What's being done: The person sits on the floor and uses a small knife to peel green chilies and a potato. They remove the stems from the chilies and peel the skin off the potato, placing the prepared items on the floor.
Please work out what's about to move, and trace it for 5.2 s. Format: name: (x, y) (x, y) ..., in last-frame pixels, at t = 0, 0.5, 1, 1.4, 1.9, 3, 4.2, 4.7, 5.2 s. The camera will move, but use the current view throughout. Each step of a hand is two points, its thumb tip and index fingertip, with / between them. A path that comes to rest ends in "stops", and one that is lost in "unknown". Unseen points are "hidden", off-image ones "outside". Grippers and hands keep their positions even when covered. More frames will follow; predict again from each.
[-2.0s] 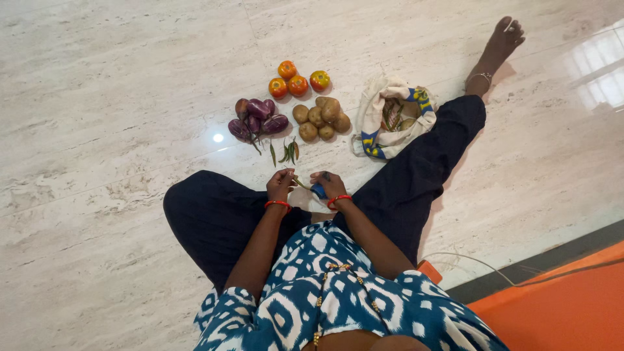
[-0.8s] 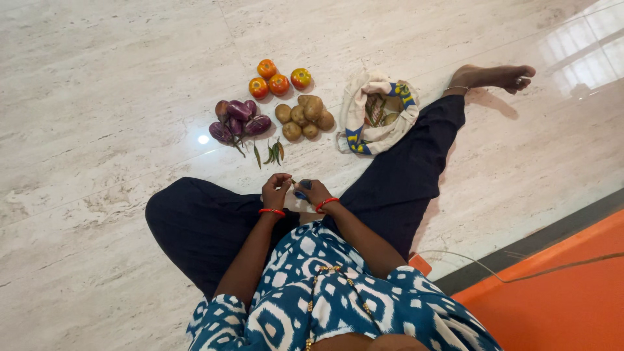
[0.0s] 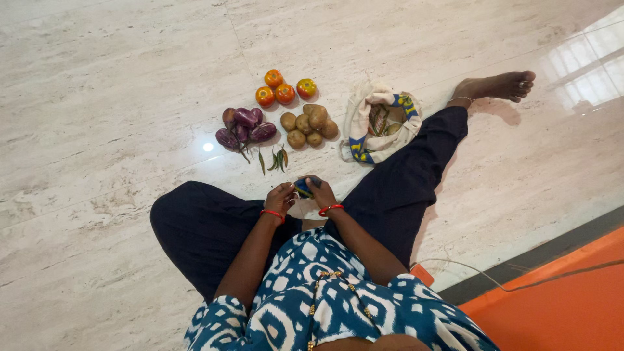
small blue cloth: (305, 186) (306, 192) (305, 195) (304, 194) (310, 183) (321, 181) (306, 195) stops
green chili: (302, 192) (297, 196) (295, 195) (293, 194) (291, 192) hidden (272, 161) stops
left hand: (292, 185)/(292, 186) (296, 188)/(294, 187) (295, 187)/(294, 180) (290, 185)/(286, 179) (289, 182)/(289, 178) (260, 176)/(257, 173) (270, 168)/(263, 160) (296, 168)/(300, 165) (300, 171)/(302, 169)
right hand: (307, 180)/(302, 182) (299, 195)/(299, 194) (296, 187)/(300, 200) (296, 188)/(297, 198) (310, 173)/(307, 180) (316, 177)/(320, 180) (300, 193)/(305, 196) stops

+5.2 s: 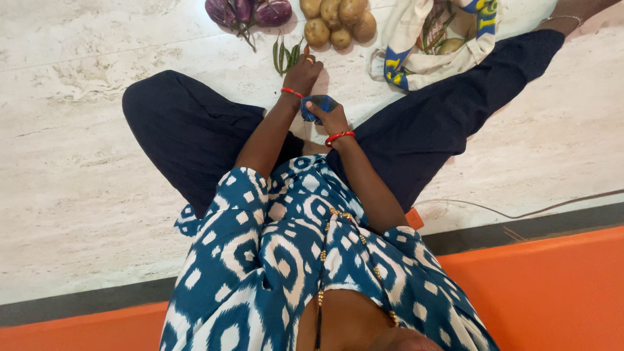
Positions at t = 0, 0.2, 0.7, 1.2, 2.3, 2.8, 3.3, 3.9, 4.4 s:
small blue cloth: (316, 108) (313, 109) (313, 111) (385, 68) hidden (339, 133) (331, 106) (319, 104) (324, 104)
orange-red chili: (307, 51) (313, 58) (280, 58) (282, 49) stops
orange-red chili with long stem: hidden hidden hidden hidden (446, 27) (330, 102) (285, 87) (313, 101) (315, 107)
left hand: (314, 71)/(317, 68) (301, 68)/(307, 57) (278, 69)/(269, 64) (314, 84)/(315, 77) (335, 105)/(341, 103) (324, 101)/(333, 100) (285, 81)/(288, 78) (310, 103)/(305, 93) (312, 108)/(307, 100)
right hand: (308, 104)/(310, 107) (306, 105)/(308, 106) (305, 108)/(308, 110) (379, 65)/(380, 54) (443, 31)/(451, 33) (332, 109)/(331, 117) (329, 101)/(331, 87) (330, 91)/(312, 87) (323, 97)/(318, 96)

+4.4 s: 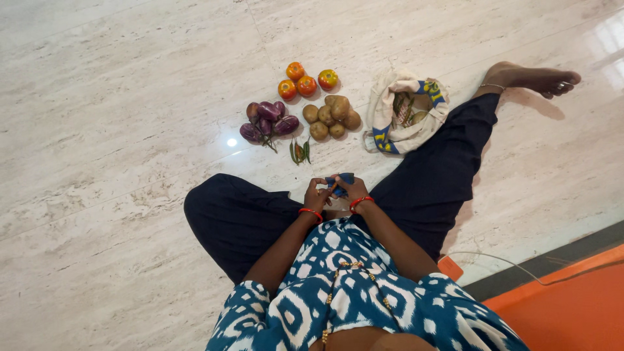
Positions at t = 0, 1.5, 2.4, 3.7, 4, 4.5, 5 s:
left hand: (331, 189)/(326, 184) (333, 190)/(331, 186) (330, 186)/(330, 184) (324, 183)/(321, 178) (322, 178)/(326, 177) (322, 181)/(321, 180) (326, 182)/(320, 185)
right hand: (337, 178)/(334, 179) (339, 178)/(338, 175) (343, 175)/(343, 167) (331, 178)/(329, 187) (326, 183)/(328, 195) (336, 176)/(331, 181) (328, 187)/(324, 180)

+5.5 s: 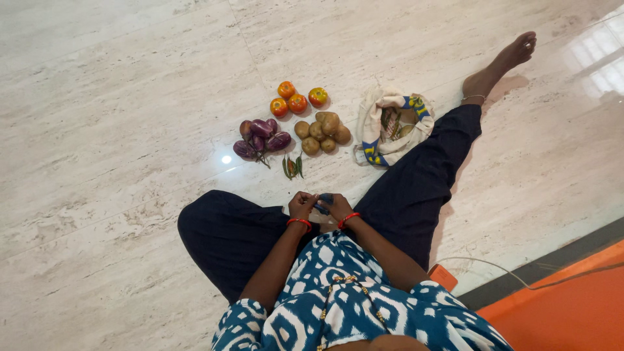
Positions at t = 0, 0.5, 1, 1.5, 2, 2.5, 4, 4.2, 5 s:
small blue cloth: (325, 202) (327, 200) (328, 202) (326, 199) (326, 197) (326, 188) (326, 195) (325, 195) (326, 201)
left hand: (317, 194)/(312, 198) (317, 194)/(319, 192) (318, 193)/(320, 192) (310, 190)/(310, 191) (316, 193)/(320, 192) (320, 195)/(324, 194) (320, 195)/(324, 201) (319, 193)/(321, 206) (315, 195)/(319, 193)
right hand: (318, 202)/(320, 201) (319, 190)/(322, 205) (318, 191)/(322, 206) (324, 188)/(323, 195) (320, 195)/(322, 194) (325, 189)/(324, 180) (322, 191)/(322, 195) (321, 192)/(319, 195) (318, 191)/(318, 203)

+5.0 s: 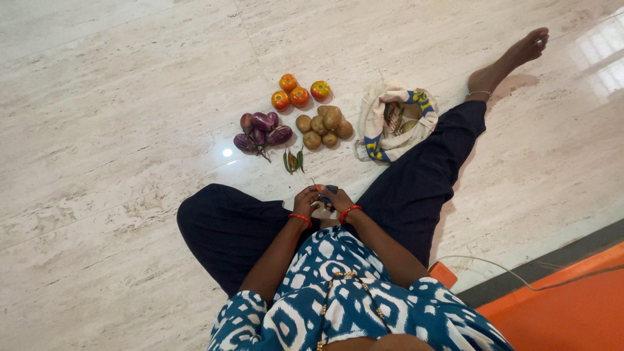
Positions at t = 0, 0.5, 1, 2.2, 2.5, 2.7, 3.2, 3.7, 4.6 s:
right hand: (321, 186)/(321, 198) (320, 189)/(321, 199) (335, 176)/(334, 183) (317, 196)/(324, 196) (319, 188)/(326, 198) (319, 191)/(323, 199) (325, 184)/(327, 191) (323, 187)/(322, 191) (334, 178)/(333, 184)

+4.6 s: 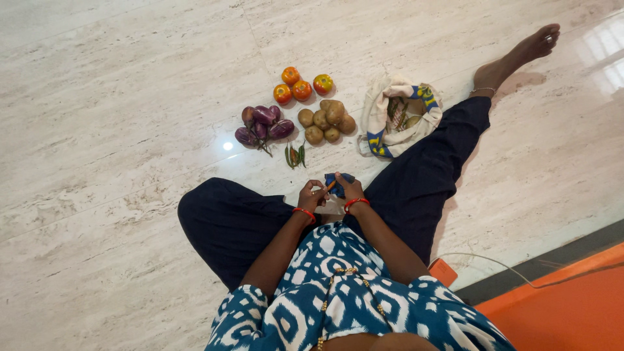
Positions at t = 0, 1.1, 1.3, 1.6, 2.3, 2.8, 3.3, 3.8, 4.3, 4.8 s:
small blue cloth: (337, 183) (329, 185) (330, 185) (327, 193) (329, 194) (327, 205) (325, 206) (375, 176) hidden hidden
orange-red chili with long stem: (330, 186) (324, 187) (327, 184) (322, 189) (293, 183) (286, 169) (292, 161) stops
left hand: (326, 188)/(322, 186) (322, 186)/(317, 184) (320, 183)/(317, 180) (319, 182)/(325, 184) (289, 176)/(290, 175) (286, 172)/(283, 166) (277, 166)/(272, 160) (342, 192)/(343, 186) stops
right hand: (336, 174)/(336, 180) (323, 187)/(325, 187) (326, 183)/(326, 185) (320, 187)/(320, 196) (321, 184)/(322, 194) (320, 197)/(323, 208) (318, 198)/(319, 208) (371, 166)/(368, 166) (409, 131)/(407, 117) (403, 126)/(403, 129)

